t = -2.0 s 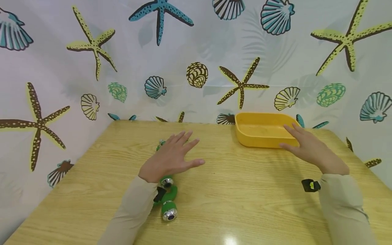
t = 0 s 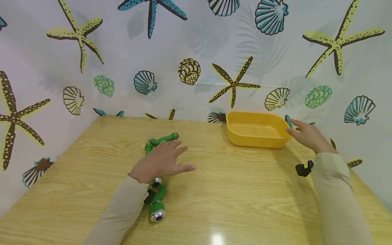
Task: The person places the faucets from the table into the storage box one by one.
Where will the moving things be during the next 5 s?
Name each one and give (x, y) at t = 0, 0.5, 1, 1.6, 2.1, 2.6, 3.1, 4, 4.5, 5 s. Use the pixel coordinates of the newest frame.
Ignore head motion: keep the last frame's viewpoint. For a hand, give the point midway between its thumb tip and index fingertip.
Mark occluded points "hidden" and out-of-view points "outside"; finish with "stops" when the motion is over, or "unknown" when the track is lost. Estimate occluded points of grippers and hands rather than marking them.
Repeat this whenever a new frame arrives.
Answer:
yellow plastic storage box: (258, 130) (258, 130) (258, 130) (259, 129) (258, 129) (259, 130) (257, 132) (255, 136) (252, 142) (250, 148)
right hand: (283, 123) (288, 126) (290, 129) (287, 130) (287, 131) (288, 131) (285, 133) (285, 136) (284, 140) (284, 144)

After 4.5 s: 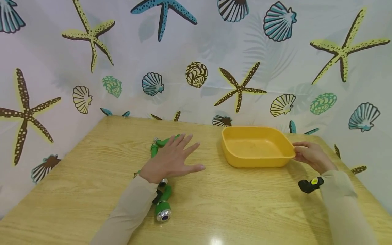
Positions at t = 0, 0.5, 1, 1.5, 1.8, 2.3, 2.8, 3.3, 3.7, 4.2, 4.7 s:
yellow plastic storage box: (257, 146) (255, 152) (252, 160) (248, 164) (243, 164) (231, 164) stops
right hand: (289, 145) (289, 149) (288, 158) (285, 165) (280, 167) (269, 167) stops

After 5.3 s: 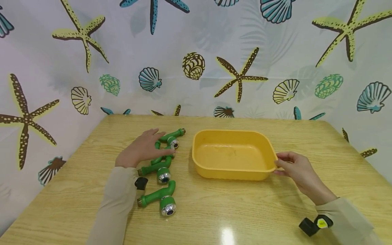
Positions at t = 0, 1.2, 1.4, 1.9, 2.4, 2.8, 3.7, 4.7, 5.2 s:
green faucet with chrome knob: (159, 153) (159, 153) (159, 153) (160, 152) (159, 152) (157, 153) (158, 146) (167, 139) (169, 140)
left hand: (172, 141) (166, 149) (166, 150) (163, 151) (161, 155) (156, 154) (159, 148) (165, 141) (168, 142)

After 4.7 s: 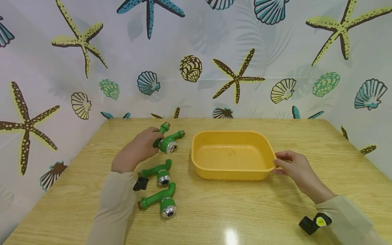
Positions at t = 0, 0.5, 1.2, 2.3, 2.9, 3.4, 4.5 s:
green faucet with chrome knob: (163, 141) (165, 141) (168, 140) (185, 140) (200, 140) (206, 140) (220, 142)
left hand: (164, 143) (167, 143) (170, 144) (188, 145) (201, 143) (207, 143) (220, 146)

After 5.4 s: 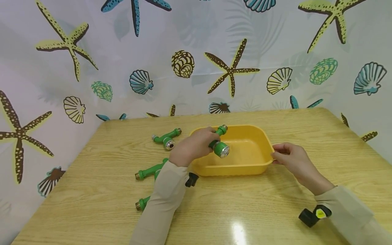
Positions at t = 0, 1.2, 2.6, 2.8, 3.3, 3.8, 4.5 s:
green faucet with chrome knob: (217, 144) (215, 152) (214, 157) stops
left hand: (216, 148) (215, 154) (213, 159) (214, 159) (214, 160) (227, 146) unknown

